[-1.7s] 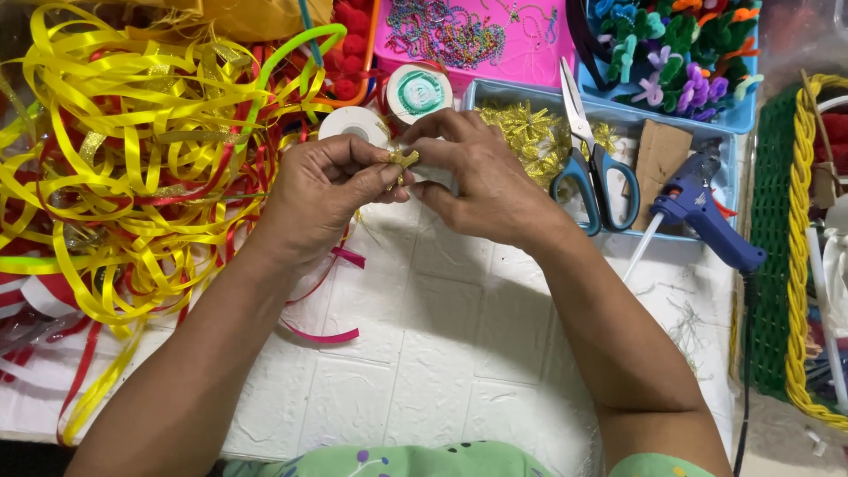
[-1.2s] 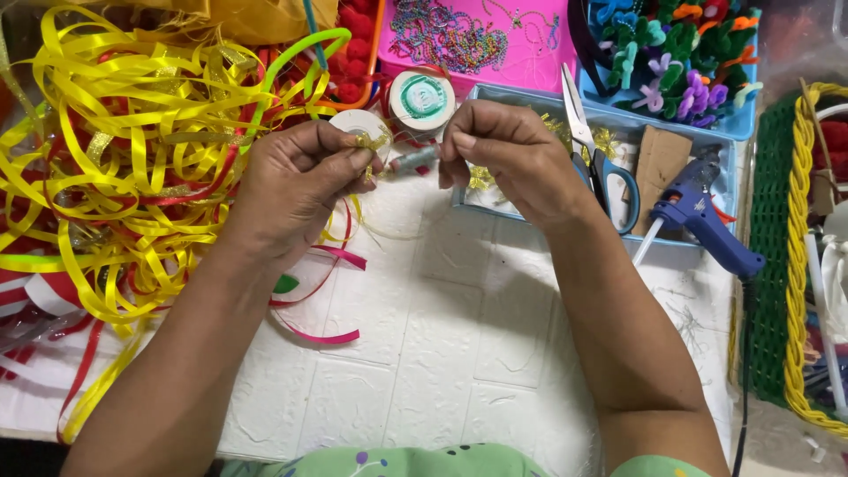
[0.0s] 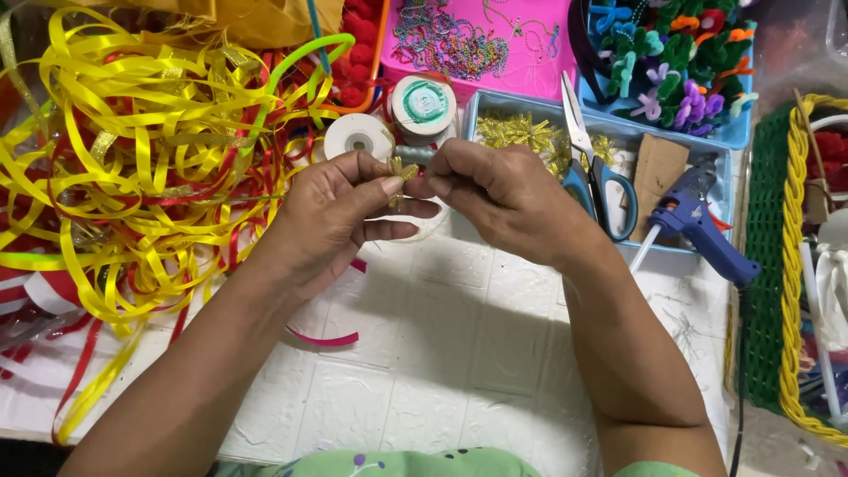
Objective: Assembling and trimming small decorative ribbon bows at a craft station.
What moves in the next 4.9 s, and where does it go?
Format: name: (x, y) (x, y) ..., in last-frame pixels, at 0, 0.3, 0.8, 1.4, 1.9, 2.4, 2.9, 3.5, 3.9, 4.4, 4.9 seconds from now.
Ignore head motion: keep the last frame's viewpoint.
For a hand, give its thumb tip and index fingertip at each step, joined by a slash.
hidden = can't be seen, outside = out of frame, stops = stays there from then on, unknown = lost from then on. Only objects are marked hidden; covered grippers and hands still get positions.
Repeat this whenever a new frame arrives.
small gold ribbon bow: (400, 178) (410, 176) (417, 178) (419, 187) (433, 208) (425, 198) (413, 179) (398, 161) (390, 153) (395, 160) (409, 178)
left hand: (401, 182)/(397, 186) (404, 191)/(405, 182) (400, 186)/(405, 173) (408, 193)/(414, 183) (420, 208)/(426, 204) (411, 199)/(414, 194) (393, 180)/(392, 178) (381, 161)/(379, 160) (371, 153)/(370, 151) (383, 163)/(384, 161) (393, 178)/(392, 182)
right hand: (430, 182)/(448, 196) (436, 185)/(453, 192) (440, 188)/(450, 191) (436, 196)/(451, 203) (444, 171)/(451, 186) (436, 167)/(443, 185) (425, 176)/(436, 188) (411, 189)/(442, 197) (403, 216)/(412, 218) (402, 223)/(417, 221) (407, 223)/(413, 219)

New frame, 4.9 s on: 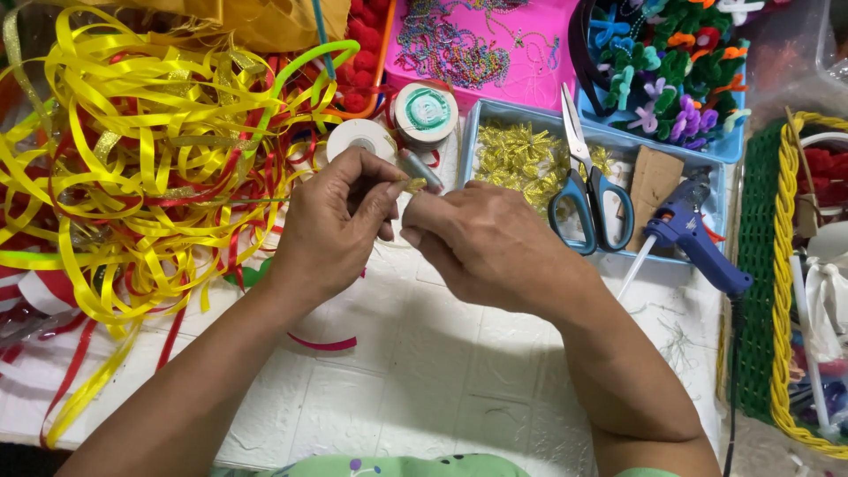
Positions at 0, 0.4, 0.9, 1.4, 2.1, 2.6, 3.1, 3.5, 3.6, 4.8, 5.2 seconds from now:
small gold ribbon bow: (412, 186) (433, 212) (398, 167) (420, 197) (419, 196) (388, 153) (378, 142) (378, 146) (374, 149) (398, 220) (397, 211)
left hand: (396, 185)/(395, 189) (420, 208)/(416, 208) (382, 165)/(380, 165) (406, 196)/(405, 197) (407, 192)/(409, 190) (373, 153)/(373, 150) (360, 146)/(363, 145) (361, 149)/(364, 145) (358, 149)/(361, 143) (401, 205)/(410, 194) (388, 192)/(395, 174)
right hand: (410, 230)/(415, 227) (443, 168)/(443, 192) (400, 219)/(410, 221) (429, 187)/(434, 205) (432, 186)/(416, 202) (403, 200)/(394, 161) (402, 204)/(395, 149) (417, 180)/(403, 199) (425, 171)/(415, 191) (450, 167)/(450, 175) (438, 167)/(442, 182)

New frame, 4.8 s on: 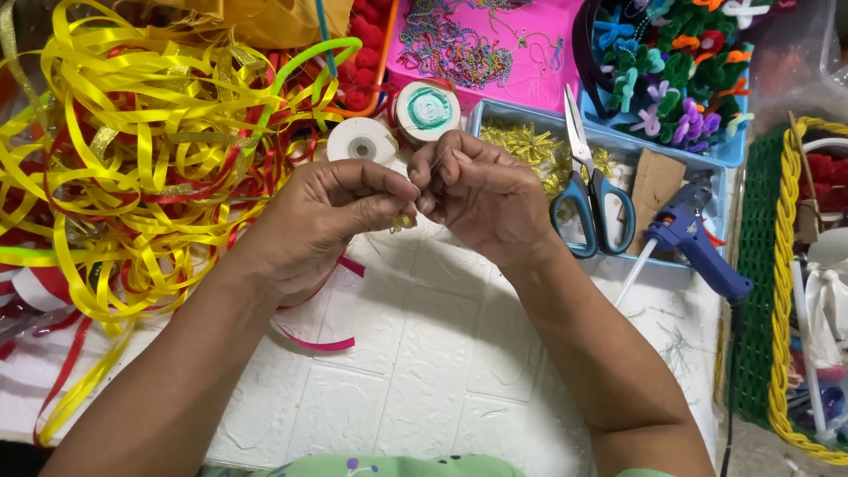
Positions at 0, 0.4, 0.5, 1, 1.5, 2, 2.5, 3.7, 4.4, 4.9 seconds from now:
small gold ribbon bow: (399, 221) (398, 212) (398, 212) (402, 244) (400, 271) (367, 215) (375, 220) (361, 228) (369, 216) (370, 197)
left hand: (402, 206)/(411, 195) (389, 193)/(396, 175) (389, 193)/(396, 174) (407, 223)/(409, 203) (411, 248)/(417, 238) (404, 217)/(412, 200) (391, 181)/(396, 189) (366, 152)/(373, 164) (370, 158)/(375, 155) (396, 199)/(378, 150)
right hand: (453, 168)/(452, 176) (440, 168)/(444, 183) (442, 167)/(444, 185) (449, 178)/(453, 196) (443, 199)/(453, 220) (450, 171)/(441, 183) (462, 140)/(455, 117) (473, 153)/(459, 136) (400, 191)/(388, 186) (410, 180)/(410, 187)

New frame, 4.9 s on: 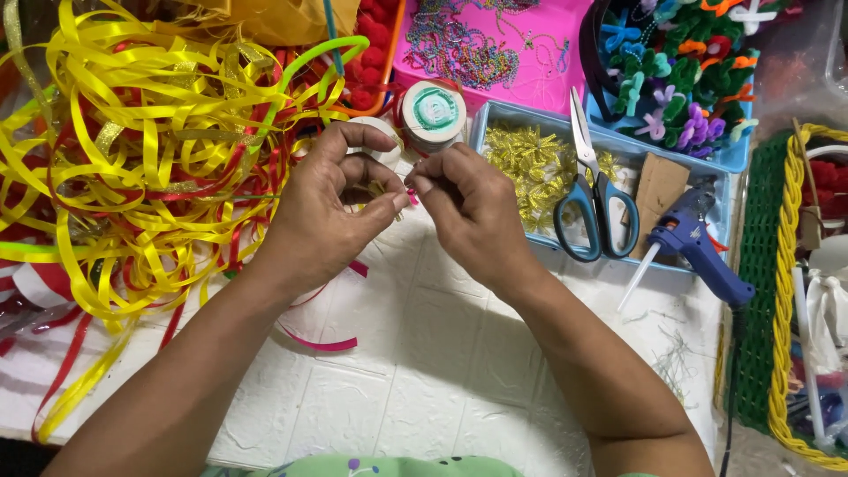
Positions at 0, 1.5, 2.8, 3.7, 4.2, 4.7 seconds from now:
small gold ribbon bow: (378, 196) hidden (409, 203) (420, 209) (399, 201) (394, 184)
left hand: (404, 198)/(386, 149) (397, 183)/(418, 163) (403, 194)/(391, 138) (423, 199)/(433, 183) (395, 169)/(396, 175) (362, 142)/(370, 162)
right hand: (417, 179)/(418, 186) (431, 185)/(421, 194) (434, 176)/(425, 183) (430, 195)/(434, 208) (421, 197)/(421, 210) (418, 194)/(419, 206)

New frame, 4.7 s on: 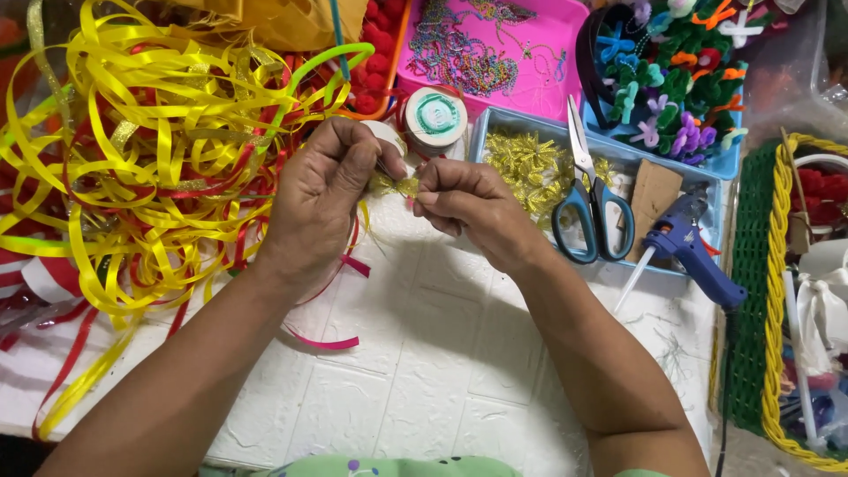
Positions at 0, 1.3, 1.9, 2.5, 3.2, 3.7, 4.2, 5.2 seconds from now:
small gold ribbon bow: (399, 187) (391, 188) (392, 191) (396, 192) (394, 229) (403, 240) (411, 232) (383, 195)
left hand: (371, 146)/(377, 165) (362, 138)/(353, 136) (377, 154)/(369, 157) (361, 137)/(356, 140) (400, 171)/(392, 170) (417, 185)/(416, 185) (421, 204)/(416, 207) (353, 175)/(352, 161)
right hand: (422, 197)/(422, 209) (429, 202)/(416, 204) (449, 198)/(434, 205) (447, 196)/(424, 205) (413, 209)/(401, 193) (410, 216)/(406, 216) (440, 185)/(435, 182) (421, 211)/(422, 218)

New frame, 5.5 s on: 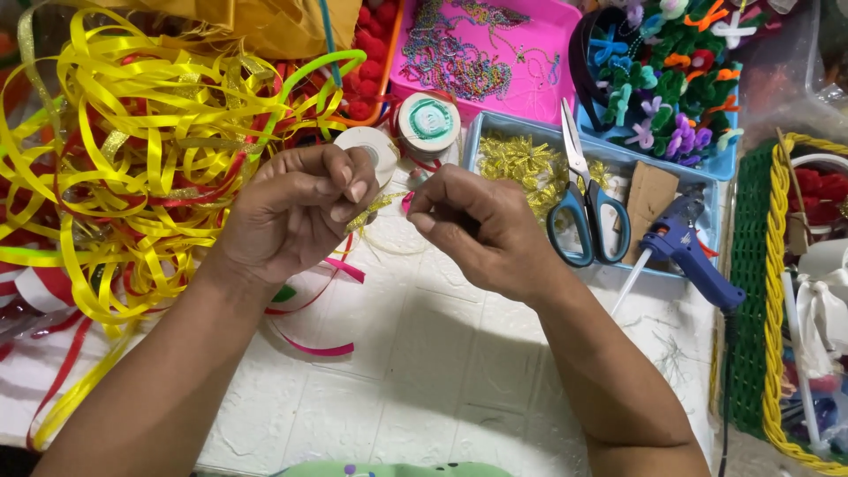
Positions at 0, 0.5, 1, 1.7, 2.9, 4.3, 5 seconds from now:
small gold ribbon bow: (370, 212) (392, 267) (392, 250) (400, 248) hidden (395, 227) (399, 226)
left hand: (335, 191)/(343, 186) (408, 249)/(428, 236) (385, 212)/(400, 220) (398, 216)/(412, 214) (402, 187)/(393, 174) (402, 183)/(390, 176) (406, 187)/(397, 171)
right hand: (414, 216)/(423, 223) (433, 212)/(442, 226) (423, 205)/(413, 188) (423, 201)/(420, 206) (408, 201)/(405, 193) (411, 191)/(414, 204) (423, 193)/(422, 203)

